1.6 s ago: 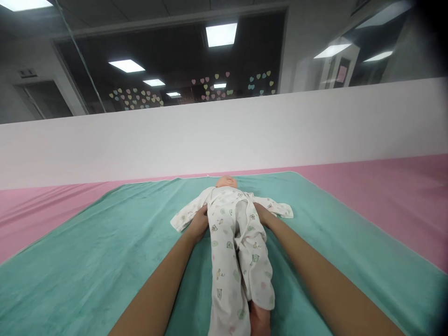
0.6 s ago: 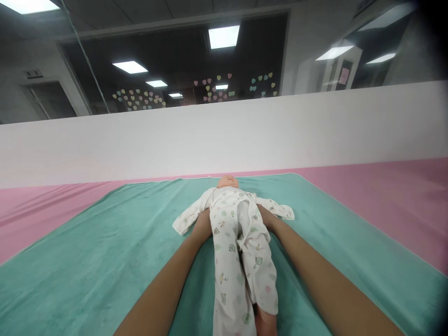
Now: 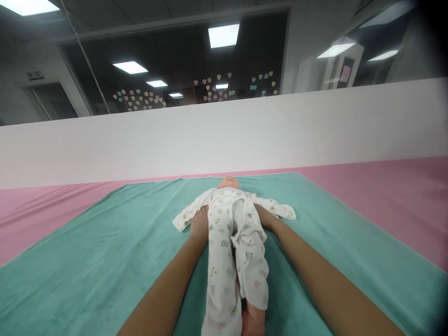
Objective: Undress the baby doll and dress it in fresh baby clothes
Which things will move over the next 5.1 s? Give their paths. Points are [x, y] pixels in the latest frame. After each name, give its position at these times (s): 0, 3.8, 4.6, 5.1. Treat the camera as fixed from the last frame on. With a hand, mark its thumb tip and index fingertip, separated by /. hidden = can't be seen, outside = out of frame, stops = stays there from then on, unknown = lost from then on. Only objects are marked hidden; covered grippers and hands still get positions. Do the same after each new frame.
white patterned baby pants: [235, 252] [226, 249] [226, 249] [228, 253]
right hand: [245, 215]/[242, 214] [240, 214]/[238, 211] [249, 208]/[248, 211] [241, 196]/[239, 194]

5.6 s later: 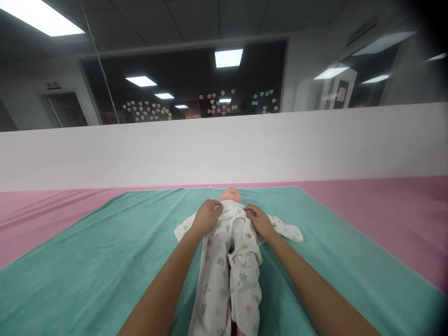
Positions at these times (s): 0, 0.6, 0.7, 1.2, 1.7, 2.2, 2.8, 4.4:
white patterned baby pants: [229, 266] [229, 268] [229, 271] [225, 273] [222, 271] [223, 279] [225, 274] [228, 273]
left hand: [222, 207]/[222, 206] [224, 207]/[221, 209] [225, 208]/[221, 210] [222, 207]/[217, 211] [213, 205]/[213, 206] [209, 215]/[212, 213] [184, 233]/[177, 225] [215, 255]/[222, 246]
right hand: [247, 211]/[244, 211] [245, 210]/[244, 214] [243, 211]/[243, 213] [239, 210]/[242, 213] [237, 206]/[242, 212] [218, 221]/[221, 212] [271, 237]/[271, 225] [249, 260]/[240, 243]

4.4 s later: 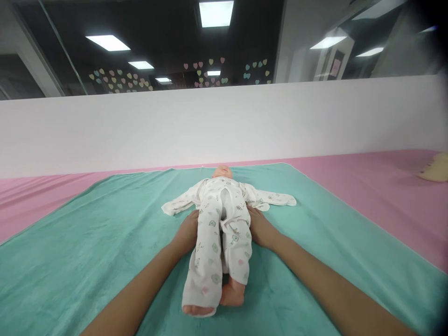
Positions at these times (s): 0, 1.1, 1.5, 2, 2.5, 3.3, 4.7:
white patterned baby pants: [222, 239] [229, 230] [220, 232] [216, 228] [228, 254] stops
right hand: [242, 227]/[233, 214] [253, 229]/[248, 232] [248, 234]/[235, 234] [242, 228]/[229, 222] [247, 240]/[242, 241] [249, 248]/[248, 252] [246, 220]/[240, 215]

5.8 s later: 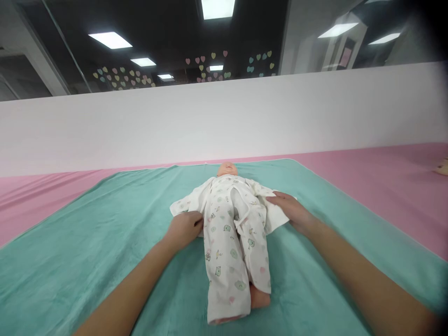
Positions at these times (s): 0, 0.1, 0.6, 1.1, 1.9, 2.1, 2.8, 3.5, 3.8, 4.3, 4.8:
white patterned baby shirt: [230, 182] [229, 182] [229, 182] [231, 186] [228, 192] stops
left hand: [201, 221]/[195, 229] [199, 214]/[192, 223] [197, 214]/[191, 218] [201, 206]/[194, 213] [220, 229]/[227, 222] [224, 225]/[226, 208] [226, 223]/[228, 207] [219, 213]/[215, 202] [236, 231]/[240, 210] [230, 234]/[245, 230] [226, 226]/[231, 213]
right hand: [268, 198]/[267, 202] [276, 191]/[271, 192] [272, 191]/[266, 185] [244, 227]/[232, 220] [258, 198]/[253, 193] [240, 197]/[241, 185] [231, 197]/[231, 184] [231, 204]/[233, 185] [235, 207]/[232, 186] [227, 200]/[231, 200] [240, 193]/[236, 201]

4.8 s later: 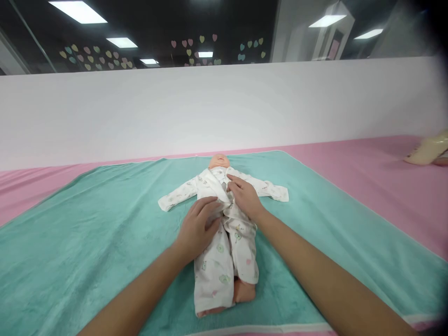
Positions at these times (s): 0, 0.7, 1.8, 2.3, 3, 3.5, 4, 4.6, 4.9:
white patterned baby pants: [225, 256] [225, 256] [225, 256] [225, 256] [225, 256] [225, 256] [225, 256] [231, 245] [239, 252]
white patterned baby shirt: [218, 187] [218, 183] [217, 188] [218, 189] [220, 190] [220, 191] [218, 191] [227, 192] [227, 192]
left hand: [217, 218]/[222, 205] [211, 212]/[217, 211] [219, 223]/[228, 223] [221, 226]/[227, 225] [216, 220]/[215, 208] [209, 218]/[207, 223] [203, 216]/[194, 227] [249, 305]/[243, 280] [259, 298]/[263, 284]
right hand: [231, 185]/[227, 193] [217, 201]/[208, 201] [225, 193]/[215, 185] [228, 191]/[219, 181] [234, 185]/[236, 190] [232, 188]/[235, 193] [232, 183]/[231, 192] [266, 282]/[263, 283] [290, 293]/[291, 304]

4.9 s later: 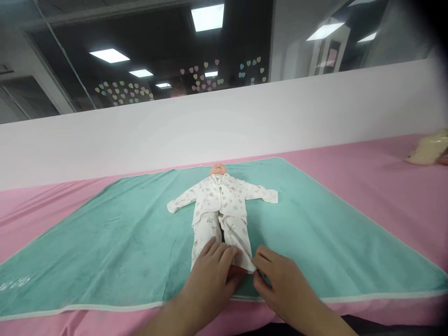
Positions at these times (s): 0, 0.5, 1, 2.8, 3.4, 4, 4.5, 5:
white patterned baby pants: [223, 237] [223, 241] [226, 247] [217, 238] stops
left hand: [237, 272]/[239, 261] [226, 277]/[232, 278] [230, 258]/[235, 234] [215, 173]/[215, 175] [215, 168]/[214, 172] [213, 173]/[214, 172] stops
right hand: [261, 270]/[260, 277] [264, 277]/[258, 277] [256, 290]/[251, 292] [225, 176]/[227, 181] [217, 166]/[217, 172] [215, 170]/[217, 173] stops

